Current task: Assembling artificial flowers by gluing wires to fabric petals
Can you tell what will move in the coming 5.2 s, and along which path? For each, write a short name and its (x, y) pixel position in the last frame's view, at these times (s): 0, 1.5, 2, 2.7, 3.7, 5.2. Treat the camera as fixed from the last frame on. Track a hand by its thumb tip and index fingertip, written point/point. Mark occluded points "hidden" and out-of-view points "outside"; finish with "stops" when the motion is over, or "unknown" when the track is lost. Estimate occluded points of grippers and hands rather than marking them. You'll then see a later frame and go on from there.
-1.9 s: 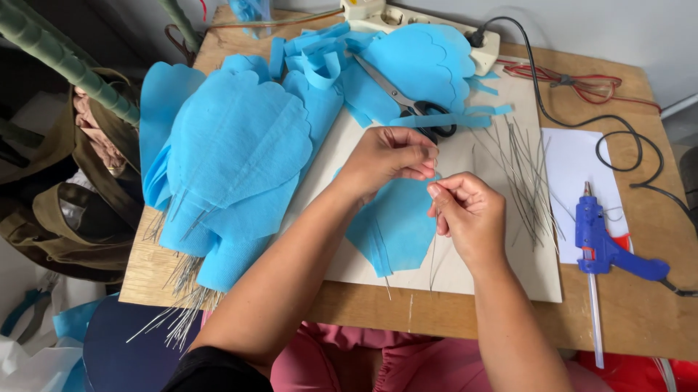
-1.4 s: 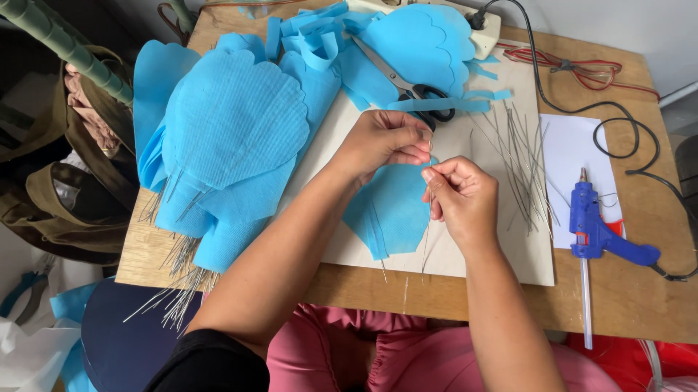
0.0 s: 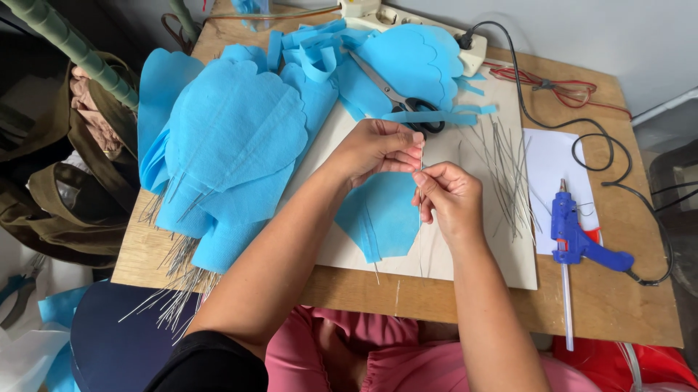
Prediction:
thin metal wire: (421, 204) (403, 170) (403, 173) (395, 183) (407, 159) (405, 143)
left hand: (421, 138)/(423, 141) (413, 123)/(413, 130) (419, 128)/(418, 135) (413, 121)/(421, 120) (405, 116)/(409, 118) (402, 111)/(404, 113)
right hand: (420, 174)/(418, 179) outside (408, 295)/(409, 301) (416, 345)/(416, 342) (402, 149)/(396, 151) (405, 148)/(395, 151)

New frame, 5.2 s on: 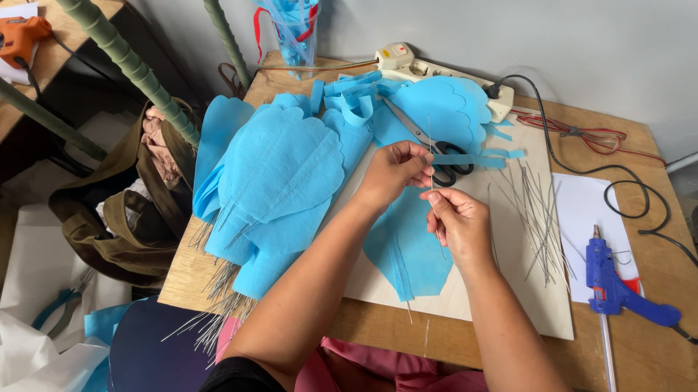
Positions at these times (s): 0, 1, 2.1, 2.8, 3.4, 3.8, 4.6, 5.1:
thin metal wire: (433, 187) (427, 170) (426, 147) (421, 151) (423, 141) (421, 143) (429, 140) (426, 137)
left hand: (431, 158)/(432, 160) (425, 154)/(427, 159) (427, 153)/(428, 158) (417, 143)/(418, 148) (426, 154)/(427, 158) (423, 154)/(424, 159) (435, 168)/(434, 159) (434, 167)/(432, 157)
right hand: (433, 192)/(424, 194) (429, 195)/(422, 196) (431, 195)/(423, 189) (428, 196)/(419, 192) (434, 194)/(433, 189) stops

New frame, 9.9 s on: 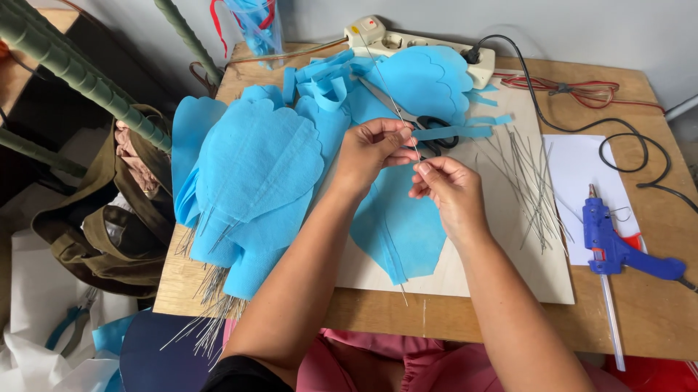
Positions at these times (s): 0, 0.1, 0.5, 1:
right hand: (422, 166)/(418, 166) (420, 168)/(418, 167) (415, 175)/(412, 169) (410, 182)/(409, 178)

